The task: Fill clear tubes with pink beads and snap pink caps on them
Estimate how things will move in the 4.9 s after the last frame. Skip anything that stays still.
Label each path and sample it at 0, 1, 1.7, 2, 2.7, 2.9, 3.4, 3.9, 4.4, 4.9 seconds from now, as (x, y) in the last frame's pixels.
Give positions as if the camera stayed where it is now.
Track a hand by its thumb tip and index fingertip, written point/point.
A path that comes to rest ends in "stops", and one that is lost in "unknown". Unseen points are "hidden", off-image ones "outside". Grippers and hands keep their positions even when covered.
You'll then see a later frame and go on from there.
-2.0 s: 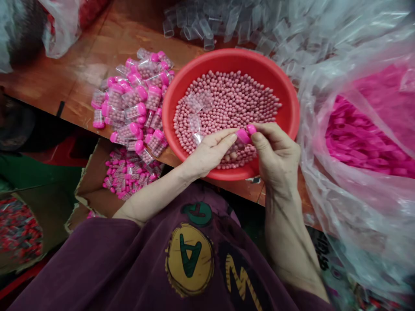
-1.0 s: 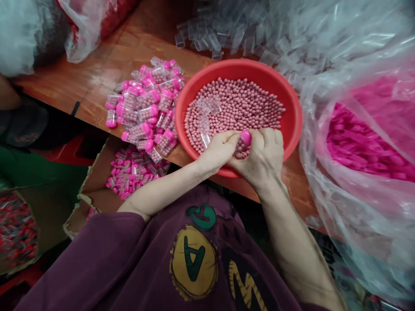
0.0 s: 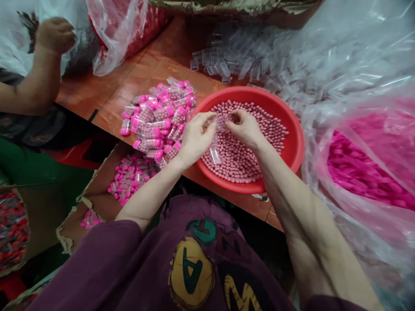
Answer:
clear plastic tube: (220, 124) (253, 151) (263, 154) (262, 158) (251, 156) (251, 155) (247, 156) (242, 152) (242, 158) (240, 162)
pink cap: hidden hidden hidden hidden (318, 155) (267, 147) (253, 149) (249, 148) (248, 149) (240, 150)
left hand: (214, 123)/(219, 116) (245, 150)/(246, 154) (261, 149)/(270, 150) (259, 152)/(269, 151) (252, 148)/(257, 146) (253, 150)/(257, 148) (257, 149)/(257, 148) (256, 149)/(254, 149) (260, 153)/(255, 153) (259, 146)/(251, 147)
right hand: (226, 123)/(224, 117) (364, 190)/(356, 184) (318, 162)/(320, 158) (316, 163)/(327, 157) (302, 146)/(308, 141) (271, 146)/(263, 137) (257, 154)/(250, 145) (261, 157)/(265, 138) (232, 163)/(247, 138) (226, 168)/(238, 141)

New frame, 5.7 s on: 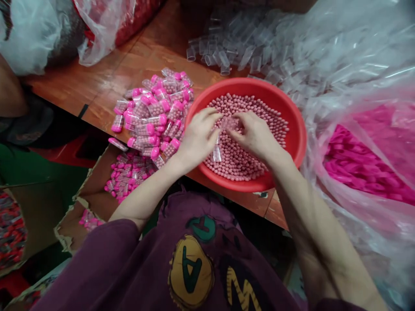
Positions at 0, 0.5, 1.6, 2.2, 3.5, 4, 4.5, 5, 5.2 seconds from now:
clear plastic tube: (228, 124) (250, 146) (258, 144) (244, 157) (254, 168) (252, 152) (253, 154) (249, 154) (248, 155)
pink cap: hidden hidden hidden hidden hidden hidden (295, 142) (258, 147) (255, 149)
left hand: (217, 128)/(224, 121) (234, 140)/(235, 143) (261, 145)/(264, 141) (250, 149)/(251, 152) (263, 163)/(256, 159) (250, 147)/(257, 145) (257, 152)/(254, 141) (265, 151)/(255, 144) (265, 152)/(255, 146)
right hand: (228, 130)/(226, 120) (249, 154)/(249, 136) unknown

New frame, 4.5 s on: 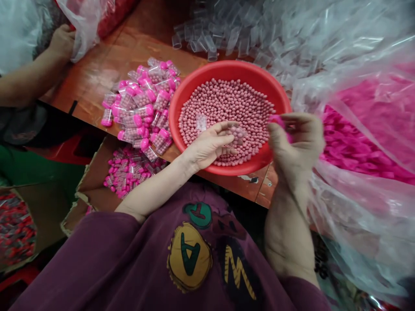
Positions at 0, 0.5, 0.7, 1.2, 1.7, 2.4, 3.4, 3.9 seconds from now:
clear plastic tube: (235, 136) (231, 136) (230, 137) (232, 141) (233, 143) (232, 141) (135, 90) hidden
pink cap: (276, 122) (240, 128) (237, 131) (243, 139) (242, 141) (238, 132) (141, 84) hidden
clear plastic tube: (202, 124) (202, 124) (202, 124) (202, 124) (202, 124) (202, 124) (202, 124) (220, 121)
left hand: (239, 134)/(237, 124) (245, 132)/(238, 127) (245, 132)/(238, 129) (252, 144)/(246, 137) (248, 144)/(244, 141) (247, 131)/(237, 132) (141, 72)/(144, 72) (208, 126)/(222, 124)
right hand: (251, 119)/(251, 117) (240, 132)/(239, 128) (242, 133)/(237, 131) (244, 145)/(243, 129) (240, 150)/(236, 133) (222, 145)/(237, 125) (223, 126)/(221, 119) (211, 126)/(219, 113)

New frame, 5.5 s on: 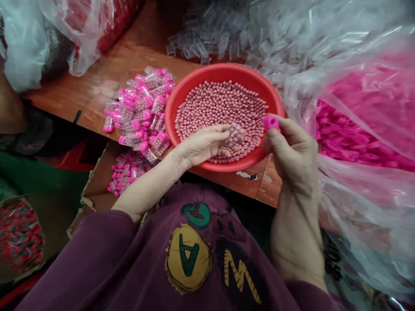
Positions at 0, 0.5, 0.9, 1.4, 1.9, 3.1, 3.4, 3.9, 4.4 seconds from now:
clear plastic tube: (234, 136) (222, 140) (225, 135) (223, 136) (221, 135) hidden hidden hidden hidden
pink cap: (270, 123) (234, 133) (242, 122) (227, 128) (231, 131) hidden hidden hidden hidden
clear plastic tube: hidden hidden hidden hidden hidden (202, 137) (209, 131) (224, 127) (243, 122)
left hand: (234, 131)/(239, 130) (226, 130)/(229, 133) (223, 123)/(231, 128) (230, 128)/(231, 129) (235, 131)/(233, 129) unknown
right hand: (265, 128)/(261, 116) (233, 135)/(231, 131) (245, 125)/(243, 116) (233, 133)/(224, 125) (238, 130)/(248, 113) (209, 136)/(208, 131) (208, 140)/(205, 127) (302, 137)/(295, 131) (328, 123)/(323, 129)

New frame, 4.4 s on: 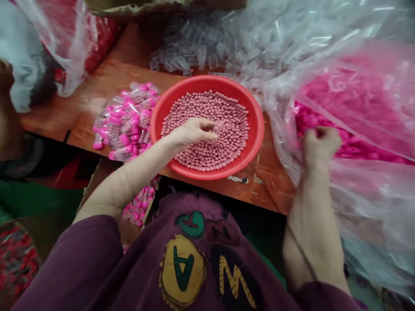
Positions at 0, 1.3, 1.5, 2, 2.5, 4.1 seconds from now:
clear plastic tube: (221, 130) (205, 142) (205, 143) (203, 145) (204, 142) (204, 148)
left hand: (218, 138)/(219, 134) (204, 132)/(211, 134) (204, 132)/(210, 136) (204, 133)/(205, 138) (206, 132)/(208, 135) (217, 138)/(212, 136)
right hand: (306, 122)/(302, 127) (215, 141)/(211, 130) (216, 140)/(219, 128) (213, 144)/(209, 141) (214, 135)/(212, 130) (195, 153)/(204, 139)

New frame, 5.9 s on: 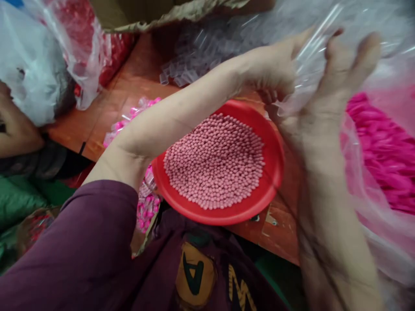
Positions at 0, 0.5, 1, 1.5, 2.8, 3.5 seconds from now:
bunch of empty clear tubes: (311, 69) (189, 182) (197, 199) stops
clear plastic tube: hidden hidden (206, 179) (214, 160) (223, 158) (218, 182)
left hand: (299, 99)/(311, 46) (184, 189)/(204, 160) (199, 183)/(210, 172) (214, 167)/(214, 156) (226, 173)/(225, 154) (218, 191)/(222, 175)
right hand: (260, 105)/(325, 39) (202, 201)/(198, 173) (206, 188)/(204, 181) (214, 166)/(221, 154) (338, 165)/(365, 150) (366, 191)/(354, 184)

